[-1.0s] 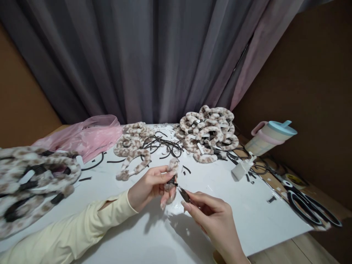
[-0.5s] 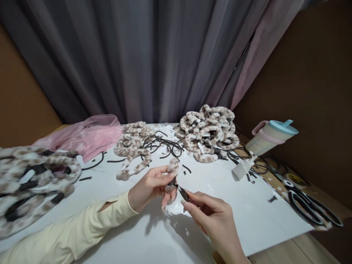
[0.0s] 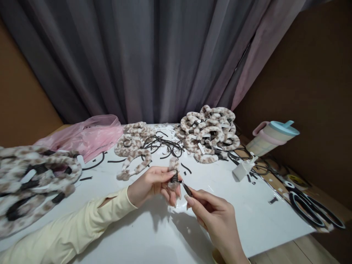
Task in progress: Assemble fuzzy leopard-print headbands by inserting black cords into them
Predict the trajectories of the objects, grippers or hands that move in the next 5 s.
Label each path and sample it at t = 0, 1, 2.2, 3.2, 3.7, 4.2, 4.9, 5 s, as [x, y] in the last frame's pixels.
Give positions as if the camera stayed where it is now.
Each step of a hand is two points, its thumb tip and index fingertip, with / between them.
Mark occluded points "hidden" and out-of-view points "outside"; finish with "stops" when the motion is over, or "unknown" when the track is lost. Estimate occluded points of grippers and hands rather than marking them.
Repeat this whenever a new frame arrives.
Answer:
fuzzy leopard-print headband ring: [173, 177] [167, 170] [161, 164] [164, 155] [162, 153] [164, 155] [168, 159] [167, 160]
pink-handled thread snips: [191, 194] [184, 189] [180, 186] [180, 176] [182, 177] [183, 172] [183, 175] [183, 176]
left hand: [178, 171]/[181, 182] [180, 169]/[181, 180] [171, 162]/[175, 171] [172, 156]/[176, 163] [170, 161]/[174, 164] unknown
right hand: [188, 198]/[183, 194] [187, 196]/[181, 180] [176, 181]/[173, 188] [177, 176]/[173, 175] [178, 175]/[177, 182] [178, 172]/[176, 180] [178, 173]/[177, 182] [177, 174]/[177, 183]

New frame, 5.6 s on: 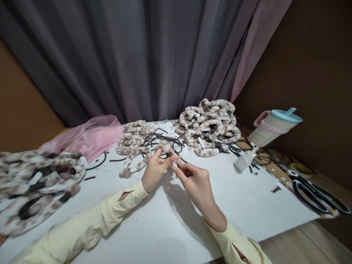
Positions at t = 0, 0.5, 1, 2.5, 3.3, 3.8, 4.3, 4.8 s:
fuzzy leopard-print headband ring: [166, 154] [167, 154] [167, 155] [172, 170] [174, 177] [175, 182] [175, 184] [181, 176]
pink-handled thread snips: [182, 168] [184, 169] [183, 168] [216, 183] stops
left hand: [177, 155]/[171, 152] [170, 148]/[169, 151] [169, 148]/[173, 153] [168, 180]/[173, 180] [171, 187]/[182, 179] [170, 194]/[190, 184] [175, 192]/[187, 186] [154, 167]/[165, 155]
right hand: [176, 166]/[177, 175] [177, 167]/[176, 170] [177, 167]/[177, 173] [187, 184]/[183, 173] [182, 190]/[176, 186] [184, 184]/[180, 186] [184, 186]/[181, 187] [189, 166]/[186, 166]

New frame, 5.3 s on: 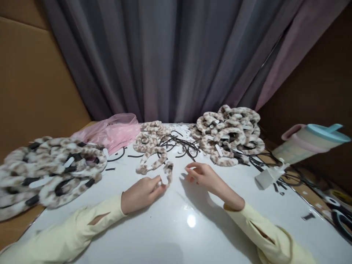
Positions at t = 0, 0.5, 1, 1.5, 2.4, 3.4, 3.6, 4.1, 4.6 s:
fuzzy leopard-print headband ring: [167, 174] [157, 180] [157, 178] [162, 177] [169, 181] [173, 190] [173, 191] [173, 183] [171, 181]
black cord: hidden [182, 149] [189, 141] [228, 156] [183, 189] [185, 194] [185, 194] [182, 180] [175, 177]
left hand: [167, 185]/[162, 191] [168, 197]/[159, 195] [166, 192]/[160, 195] [175, 187]/[171, 190] [187, 195]/[182, 193] [180, 205]/[187, 202] [181, 204]/[187, 202] [182, 192]/[179, 194] [177, 175]/[175, 178]
right hand: [183, 168]/[183, 171] [181, 158]/[180, 161] [190, 137]/[191, 137] [215, 139]/[213, 138] [189, 190]/[183, 197] [185, 188]/[179, 186] [184, 188]/[178, 186] [195, 183]/[183, 175] [186, 191]/[177, 180]

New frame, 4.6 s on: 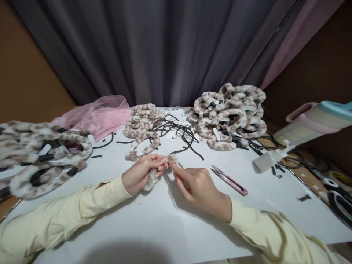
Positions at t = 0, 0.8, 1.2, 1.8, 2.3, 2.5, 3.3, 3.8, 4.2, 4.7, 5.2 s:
fuzzy leopard-print headband ring: [161, 167] [169, 162] [170, 162] [168, 164] [170, 171] [170, 171] [175, 173] [173, 169] [173, 165] [173, 164] [173, 158]
black cord: [167, 163] [168, 149] [168, 160] [177, 168] [176, 170] [175, 165] [178, 169] [177, 164] [177, 157] [177, 156] [178, 152]
left hand: [169, 161]/[166, 164] [170, 161]/[170, 159] [163, 170]/[172, 167] [168, 171]/[173, 170] [171, 183]/[184, 181] [170, 182]/[184, 181] [171, 182]/[179, 187] [174, 174]/[174, 179] [173, 170]/[177, 171] [172, 163]/[176, 168] [180, 147]/[174, 153]
right hand: [178, 177]/[169, 166] [168, 166]/[168, 169] [172, 167]/[174, 176] [183, 168]/[186, 176] [182, 169]/[181, 177] [184, 168]/[180, 167] [183, 181]/[180, 181] [179, 175]/[179, 178] [180, 171]/[178, 175] [180, 169]/[179, 173] [185, 165]/[179, 162]

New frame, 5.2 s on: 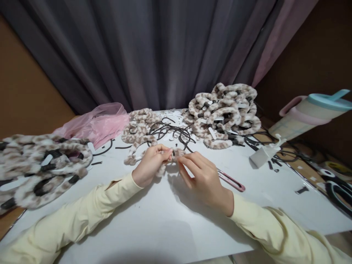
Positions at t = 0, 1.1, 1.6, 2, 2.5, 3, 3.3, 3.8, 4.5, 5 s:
fuzzy leopard-print headband ring: [169, 160] [177, 156] [177, 154] [180, 154] [180, 153] [180, 154] [180, 154] [185, 156] [191, 167] [184, 174]
black cord: [174, 153] [177, 167] [180, 156] [183, 150] [182, 148] [180, 153] [179, 153] [189, 152] [192, 159] [198, 164]
left hand: [176, 149]/[170, 155] [176, 149]/[183, 151] [181, 150]/[183, 145] [182, 149]/[183, 149] [184, 146]/[176, 154] [181, 143]/[176, 150] [180, 142]/[176, 150] [186, 149]/[178, 160] [193, 174]/[186, 169] [196, 193]/[187, 194]
right hand: [181, 165]/[176, 163] [177, 158]/[186, 172] [183, 154]/[183, 162] [187, 155]/[181, 159] [190, 157]/[180, 158] [188, 159]/[182, 166] [189, 161]/[184, 169] [195, 149]/[193, 157] [193, 156]/[191, 165] [195, 169]/[188, 170]

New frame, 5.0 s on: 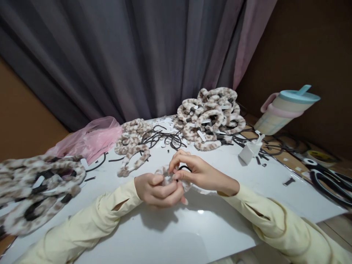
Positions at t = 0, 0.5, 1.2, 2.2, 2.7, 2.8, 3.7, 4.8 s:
fuzzy leopard-print headband ring: [172, 180] [166, 167] [166, 166] [157, 164] [157, 162] [155, 161] [161, 148] [157, 154]
black cord: [182, 169] [168, 165] [171, 171] [161, 141] [160, 138] [162, 135] [163, 140] [158, 141]
left hand: [183, 197]/[176, 199] [165, 149]/[164, 159] [169, 150]/[167, 159] [161, 142]/[155, 154] [162, 137]/[156, 149] [159, 134]/[154, 147] [164, 147]/[163, 152] [158, 131]/[158, 144]
right hand: [174, 174]/[172, 175] [177, 168]/[177, 170] [169, 165]/[176, 175] [166, 142]/[169, 147] [165, 138]/[163, 139] [165, 137]/[163, 136] [163, 149]/[171, 152] [160, 150]/[158, 156]

